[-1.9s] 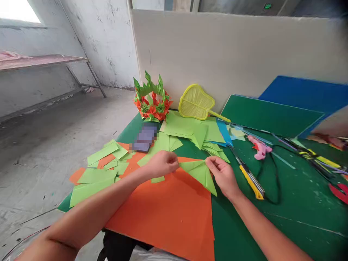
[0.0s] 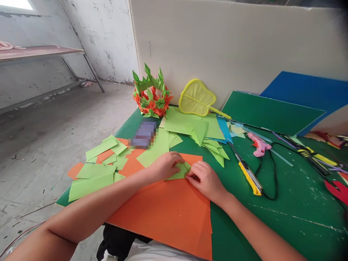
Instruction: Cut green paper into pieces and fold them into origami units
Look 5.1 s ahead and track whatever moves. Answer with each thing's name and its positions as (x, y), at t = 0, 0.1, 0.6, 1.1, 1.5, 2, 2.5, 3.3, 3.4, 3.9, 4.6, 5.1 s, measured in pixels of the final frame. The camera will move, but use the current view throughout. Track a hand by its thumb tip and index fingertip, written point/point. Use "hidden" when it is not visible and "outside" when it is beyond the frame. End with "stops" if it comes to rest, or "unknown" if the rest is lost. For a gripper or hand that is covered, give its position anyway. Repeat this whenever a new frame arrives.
folded green paper triangle: (181, 171) (180, 171) (185, 172) (187, 174) stops
left hand: (178, 170)/(184, 164) (178, 169)/(185, 165) (184, 176)/(190, 162) (185, 178)/(184, 167) (182, 180)/(176, 179) (175, 177)/(178, 176) (180, 171)/(183, 168) (179, 171)/(181, 173) (178, 171)/(181, 175) (176, 172)/(178, 177) (181, 170)/(180, 172) (176, 172)/(178, 179)
right hand: (189, 174)/(192, 180) (185, 175)/(188, 182) (191, 171)/(189, 162) (193, 172)/(189, 162) (194, 172)/(189, 162) (193, 173)/(190, 168) (194, 173)/(196, 175) (195, 171)/(194, 175) (195, 172)/(194, 177) (196, 175)/(192, 179) (194, 172)/(192, 175) (198, 176)/(191, 178)

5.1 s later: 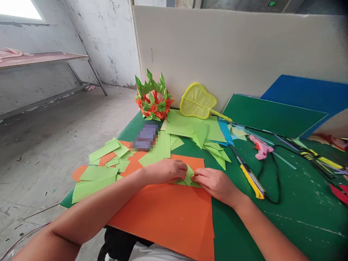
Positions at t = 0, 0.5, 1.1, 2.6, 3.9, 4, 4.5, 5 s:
left hand: (178, 175)/(180, 181) (184, 179)/(186, 186) (177, 185)/(187, 189) (184, 172)/(181, 174) (179, 176)/(179, 183) (179, 179)/(178, 185) (169, 192)/(173, 192) (167, 193)/(173, 191)
right hand: (199, 178)/(193, 181) (198, 179)/(194, 182) (196, 180)/(186, 177) (196, 174)/(194, 176) (199, 181)/(193, 181) stops

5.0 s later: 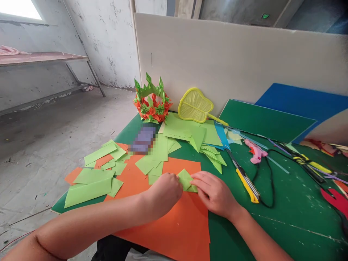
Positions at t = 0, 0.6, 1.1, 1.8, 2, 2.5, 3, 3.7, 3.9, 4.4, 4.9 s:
folded green paper triangle: (185, 181) (182, 176) (195, 170) (215, 165) hidden hidden hidden hidden hidden hidden hidden
creased green paper square: (197, 138) (197, 138) (197, 138) (197, 138) (197, 138) (198, 134) (198, 128) (196, 177) (193, 180) (189, 183) (189, 178)
left hand: (164, 197)/(170, 195) (214, 164)/(230, 167) (220, 162)/(224, 165) (217, 157)/(227, 155) (218, 161)/(225, 158) (197, 146)/(197, 136) (187, 146)/(192, 142) (187, 184)/(192, 171) (182, 168)/(184, 154) (177, 167)/(184, 158) (180, 167)/(185, 168)
right hand: (199, 187)/(189, 183) (190, 188)/(184, 181) (201, 178)/(196, 175) (211, 166)/(212, 160) (218, 165)/(217, 167) (215, 168)/(213, 169) (216, 167)/(216, 156) (207, 178)/(207, 174) (205, 180)/(204, 176) (202, 184)/(199, 179) (203, 180)/(200, 183)

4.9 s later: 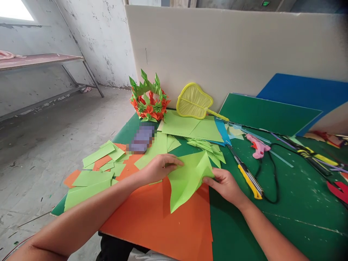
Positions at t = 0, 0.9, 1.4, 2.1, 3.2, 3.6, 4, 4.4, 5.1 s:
creased green paper square: (189, 178) (194, 175) (196, 179) (194, 182) (184, 186) stops
left hand: (179, 166)/(184, 167) (189, 175)/(184, 162) (194, 179)/(186, 171) (191, 175)/(187, 172) (178, 175)/(181, 177) (177, 176)/(179, 178) (177, 177)/(180, 178) (178, 178)/(178, 181) (178, 178)/(178, 182)
right hand: (203, 179)/(200, 182) (208, 169)/(206, 156) (198, 176)/(194, 167) (198, 174)/(194, 168) (189, 189)/(182, 174) stops

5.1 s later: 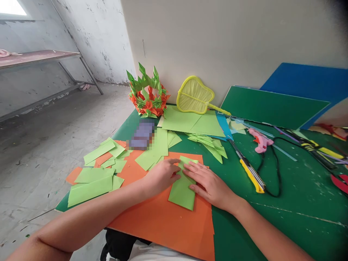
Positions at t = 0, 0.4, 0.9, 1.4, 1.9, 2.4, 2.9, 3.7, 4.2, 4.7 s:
left hand: (179, 174)/(179, 177) (179, 173)/(181, 176) (179, 173)/(181, 176) (180, 173)/(182, 176) (180, 175)/(191, 171) (184, 187)/(191, 174) stops

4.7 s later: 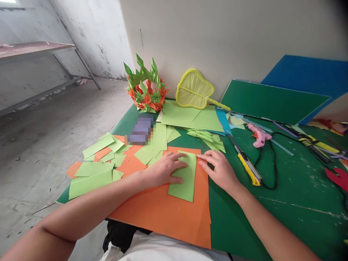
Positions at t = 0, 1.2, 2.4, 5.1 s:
creased green paper square: (183, 176) (184, 192) (185, 173) (185, 169)
left hand: (182, 182)/(188, 168) (185, 166)/(186, 166) (186, 158)/(184, 161) (187, 159)/(183, 160)
right hand: (202, 161)/(197, 157) (191, 173)/(194, 174) (196, 171)/(198, 181) unknown

